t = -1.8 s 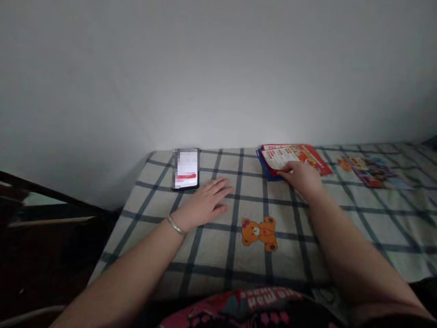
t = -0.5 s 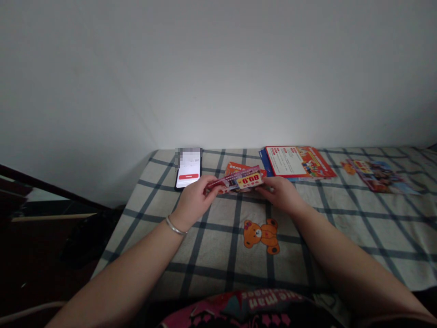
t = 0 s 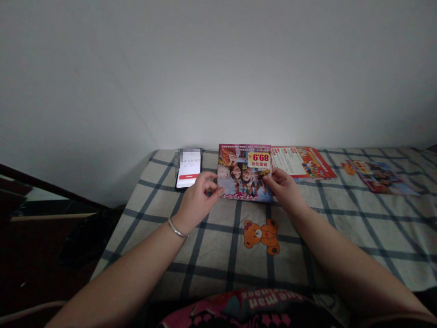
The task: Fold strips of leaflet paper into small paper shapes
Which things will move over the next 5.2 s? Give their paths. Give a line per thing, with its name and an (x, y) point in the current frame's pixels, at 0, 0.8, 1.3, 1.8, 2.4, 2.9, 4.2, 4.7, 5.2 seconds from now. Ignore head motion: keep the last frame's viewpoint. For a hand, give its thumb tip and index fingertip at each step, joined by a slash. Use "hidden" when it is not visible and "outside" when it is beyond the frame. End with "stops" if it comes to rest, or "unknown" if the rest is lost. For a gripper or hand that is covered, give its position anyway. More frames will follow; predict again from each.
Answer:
red and blue printed leaflet: (244, 173) (241, 189) (241, 187) (241, 188) (240, 188) (244, 194) (245, 185) stops
left hand: (220, 189)/(215, 179) (221, 194)/(224, 189) (229, 208)/(235, 188) (228, 208)/(234, 190) (231, 225)/(236, 193) (229, 222)/(235, 205) (229, 198)/(237, 190) (231, 199)/(236, 187) (237, 182)/(232, 173)
right hand: (261, 177)/(260, 172) (255, 192)/(253, 184) (263, 186)/(253, 181) (267, 196)/(254, 195) (262, 202)/(253, 203) (271, 203)/(264, 203) (263, 184)/(265, 184) (260, 182)/(257, 170) (257, 182)/(252, 174)

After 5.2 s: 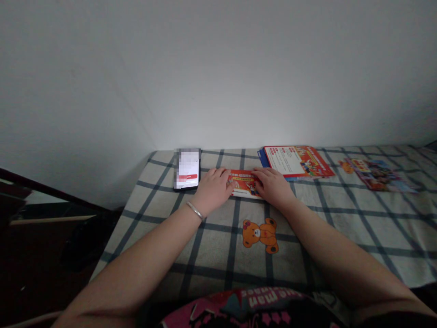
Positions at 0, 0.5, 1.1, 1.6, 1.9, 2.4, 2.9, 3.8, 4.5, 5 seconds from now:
red and blue printed leaflet: (243, 183) (244, 184) (244, 189) (241, 192) stops
left hand: (236, 182)/(231, 173) (242, 181)/(233, 171) (234, 181)/(234, 178) (221, 179)/(221, 175) (221, 180)/(222, 176) (221, 180)/(219, 176) (222, 179)/(221, 176) (225, 183)/(226, 184) (223, 182)/(223, 183) (226, 186)/(227, 183)

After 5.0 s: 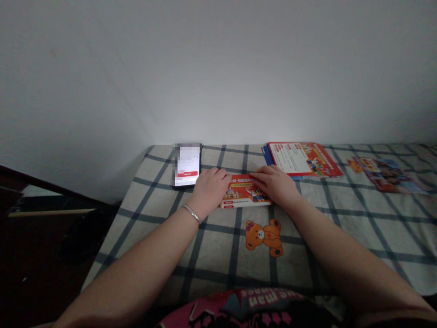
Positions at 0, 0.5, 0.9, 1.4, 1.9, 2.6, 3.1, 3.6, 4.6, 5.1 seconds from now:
red and blue printed leaflet: (243, 190) (243, 190) (243, 190) (243, 190) (244, 191) (244, 191) (243, 191) (243, 190) (241, 186) (241, 182)
left hand: (227, 183)/(229, 180) (236, 201)/(230, 183) (240, 202)/(231, 182) (243, 207)/(231, 183) (232, 205)/(233, 184) (223, 204)/(231, 191) (229, 204)/(230, 191) (241, 208)/(234, 189) (239, 206)/(237, 203) (237, 196)/(234, 198)
right hand: (254, 181)/(249, 175) (247, 204)/(250, 175) (245, 205)/(250, 175) (247, 207)/(250, 175) (254, 205)/(254, 177) (264, 203)/(260, 179) (265, 204)/(261, 181) (247, 207)/(248, 184) (251, 204)/(248, 202) (249, 195)/(251, 196)

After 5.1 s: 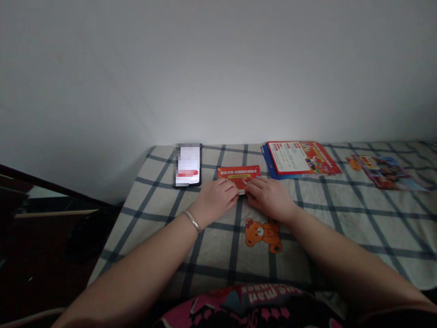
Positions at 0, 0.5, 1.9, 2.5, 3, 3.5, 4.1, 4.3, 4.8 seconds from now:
left hand: (237, 195)/(234, 197) (240, 193)/(238, 196) (225, 186)/(227, 188) (234, 188)/(234, 190) (236, 191)/(236, 193) (234, 189)/(234, 191) (223, 185)/(226, 186) (223, 186)/(225, 187) (230, 190)/(234, 182)
right hand: (249, 193)/(250, 195) (247, 192)/(246, 195) (264, 183)/(260, 180) (254, 190)/(253, 193) (248, 194)/(246, 194) (252, 193)/(253, 194) (270, 178)/(273, 180) (271, 177)/(273, 179) (263, 188)/(263, 189)

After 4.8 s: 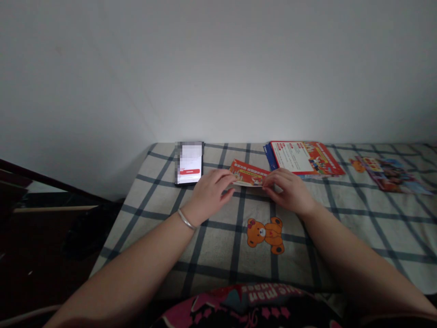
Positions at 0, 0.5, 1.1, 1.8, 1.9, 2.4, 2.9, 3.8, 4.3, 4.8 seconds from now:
red and blue printed leaflet: (249, 176) (246, 180) (245, 180) (246, 187) (246, 189) (246, 189) (244, 191) (245, 192) (244, 189) (242, 188)
left hand: (232, 189)/(236, 181) (231, 192)/(232, 193) (229, 189)/(233, 186) (231, 189)/(230, 178) (231, 188)/(231, 180) (234, 186)/(238, 184) (237, 186)/(242, 187) (238, 188)/(240, 185) (230, 179)/(230, 180) (225, 176)/(225, 177)
right hand: (265, 188)/(265, 189) (256, 201)/(254, 193) (261, 197)/(257, 198) (260, 205)/(256, 206) (258, 206)/(255, 207) (254, 193)/(253, 193) (252, 187)/(254, 188) (251, 186)/(251, 187) (251, 184)/(253, 180) (252, 183)/(254, 179)

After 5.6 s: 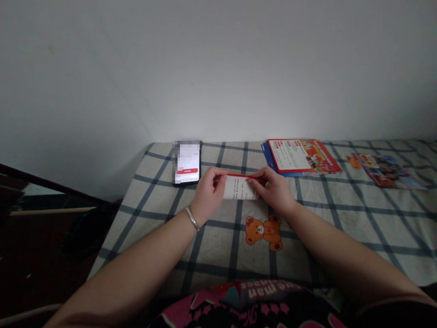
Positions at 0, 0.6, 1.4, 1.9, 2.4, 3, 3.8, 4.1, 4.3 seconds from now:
red and blue printed leaflet: (241, 188) (242, 193) (252, 184) (250, 187) (244, 195) (242, 192) (240, 187) stops
left hand: (224, 176)/(226, 175) (232, 181)/(236, 182) (235, 184)/(234, 186) (234, 187)/(231, 188) (234, 184)/(233, 183) (229, 180)/(227, 183) (225, 176)/(224, 178) stops
right hand: (249, 181)/(253, 181) (245, 183)/(244, 185) (257, 173)/(258, 177) (253, 176)/(254, 180) (245, 184)/(246, 187) (245, 184)/(245, 184) (250, 177)/(247, 178) stops

